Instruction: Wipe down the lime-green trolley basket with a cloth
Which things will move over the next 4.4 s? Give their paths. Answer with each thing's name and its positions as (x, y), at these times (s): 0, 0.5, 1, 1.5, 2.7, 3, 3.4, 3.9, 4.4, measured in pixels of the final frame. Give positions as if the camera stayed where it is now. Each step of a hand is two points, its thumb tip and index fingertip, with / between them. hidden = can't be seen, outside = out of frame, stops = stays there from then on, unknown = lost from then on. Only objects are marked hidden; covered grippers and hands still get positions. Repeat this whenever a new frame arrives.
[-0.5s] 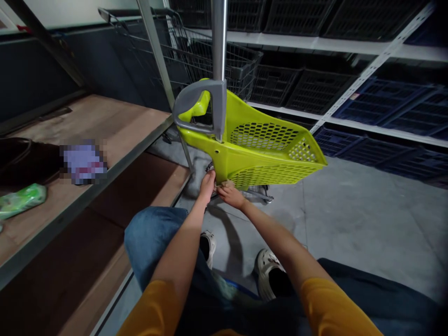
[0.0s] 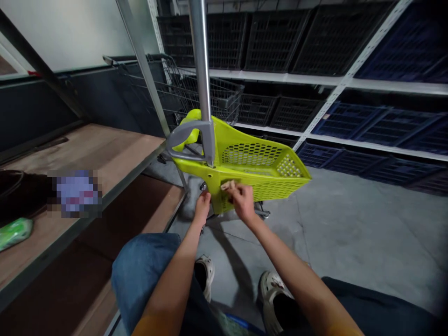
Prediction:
lime-green shopping trolley: (242, 170) (247, 173) (259, 181) (258, 182) (261, 187) (261, 187) (255, 185) (250, 186) (255, 185)
beige cleaning cloth: (225, 201) (240, 190) (243, 208) (262, 215) (341, 164) (303, 189) (311, 166) (323, 166) (332, 169)

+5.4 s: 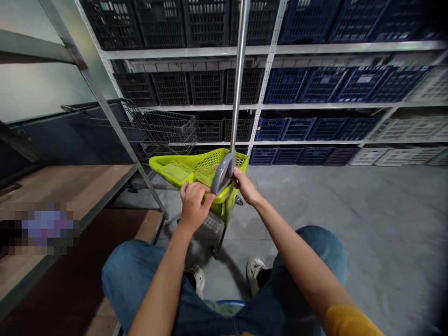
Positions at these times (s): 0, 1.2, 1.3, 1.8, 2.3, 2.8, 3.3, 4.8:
lime-green shopping trolley: (205, 174) (208, 182) (209, 182) (209, 181) (208, 179) (208, 180) (211, 179) (212, 182)
beige cleaning cloth: hidden (246, 173) (259, 171) (262, 172) (248, 180) (242, 170) hidden (234, 180)
left hand: (213, 193)/(210, 196) (249, 195)/(242, 195) (252, 199)/(250, 188) (214, 190)/(209, 175) (221, 189)/(215, 175) (229, 188)/(221, 175) (230, 189)/(223, 175) (212, 197)/(205, 188)

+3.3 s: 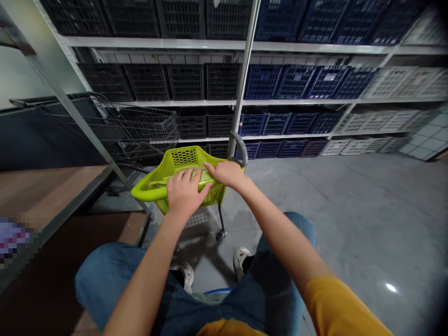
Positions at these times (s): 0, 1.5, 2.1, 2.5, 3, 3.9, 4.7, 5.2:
lime-green shopping trolley: (189, 175) (190, 177) (195, 175) (195, 171) (195, 171) (197, 170) stops
beige cleaning cloth: hidden (212, 174) (219, 165) (202, 177) (206, 172) (241, 151) (245, 156) (233, 171)
left hand: (208, 183)/(201, 170) (190, 192)/(183, 184) (197, 193)/(190, 187) (203, 190)/(195, 189) (208, 190)/(198, 189) (205, 191)/(197, 191) stops
right hand: (204, 168)/(212, 173) (220, 186)/(212, 176) (227, 175)/(216, 168) (211, 180)/(198, 176) (211, 169)/(204, 173) (244, 166)/(242, 151) (245, 167)/(240, 159) (235, 180)/(229, 171)

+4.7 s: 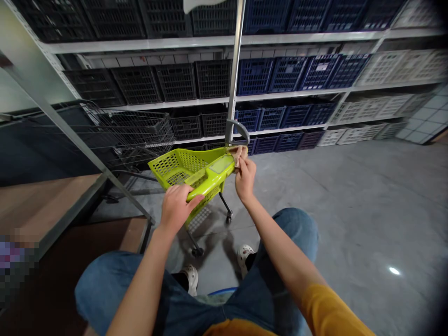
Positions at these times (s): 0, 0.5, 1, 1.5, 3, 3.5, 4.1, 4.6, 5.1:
beige cleaning cloth: (239, 154) (228, 170) (219, 183) (220, 190) (217, 195) (210, 177) (216, 161) (234, 150) (212, 171)
left hand: (199, 194)/(192, 194) (198, 195)/(190, 195) (203, 197)/(195, 195) (203, 197)/(196, 195) (205, 197)/(198, 194) (204, 196)/(198, 194) (205, 198)/(197, 195) (205, 201)/(198, 197) (215, 200)/(206, 197)
right hand: (240, 166)/(234, 158) (230, 180)/(223, 171) (218, 195)/(214, 181) (219, 196)/(216, 185) (221, 200)/(217, 188) (217, 191)/(207, 181) (222, 169)/(212, 165) (237, 151)/(232, 152) (219, 176)/(211, 176)

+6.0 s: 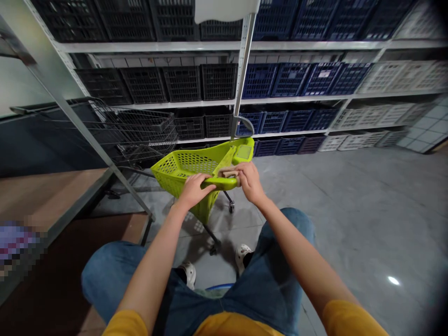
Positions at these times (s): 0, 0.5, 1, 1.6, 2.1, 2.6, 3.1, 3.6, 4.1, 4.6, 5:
lime-green shopping trolley: (198, 174) (191, 181) (188, 184) (189, 186) (188, 187) (188, 187) (189, 189) (189, 191) (188, 194) stops
beige cleaning cloth: (232, 174) (242, 170) (253, 161) (265, 171) (259, 165) (241, 182) (243, 178) (267, 166) (249, 168) (239, 178) (242, 175)
left hand: (214, 186)/(211, 179) (228, 185)/(222, 178) (202, 191)/(202, 189) (204, 191)/(203, 189) (206, 192)/(204, 190) (207, 193)/(205, 191) (208, 194)/(205, 192) (210, 196)/(207, 194) stops
right hand: (239, 173)/(232, 172) (252, 175)/(245, 166) (265, 167)/(258, 162) (270, 168)/(265, 171) (258, 168)/(259, 162) (243, 185)/(239, 183) (249, 180)/(245, 176) (257, 173)/(255, 169) (248, 173)/(241, 165) (241, 180)/(237, 173) (244, 178)/(238, 174)

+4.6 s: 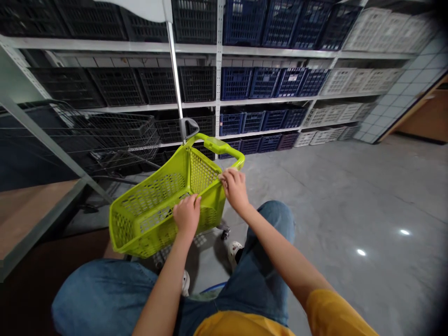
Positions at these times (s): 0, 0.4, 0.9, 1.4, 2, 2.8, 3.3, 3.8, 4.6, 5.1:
beige cleaning cloth: (223, 177) (226, 174) (220, 180) (220, 179) (238, 167) (235, 169) (250, 164) (245, 166) (238, 165) (235, 169)
right hand: (226, 180)/(222, 173) (229, 177)/(223, 174) (223, 183)/(218, 176) (223, 184)/(216, 182) (234, 174)/(230, 169) (234, 173)/(230, 170) (246, 171)/(247, 164) (243, 173)/(241, 166) (236, 172)/(230, 168) (237, 175)/(233, 169)

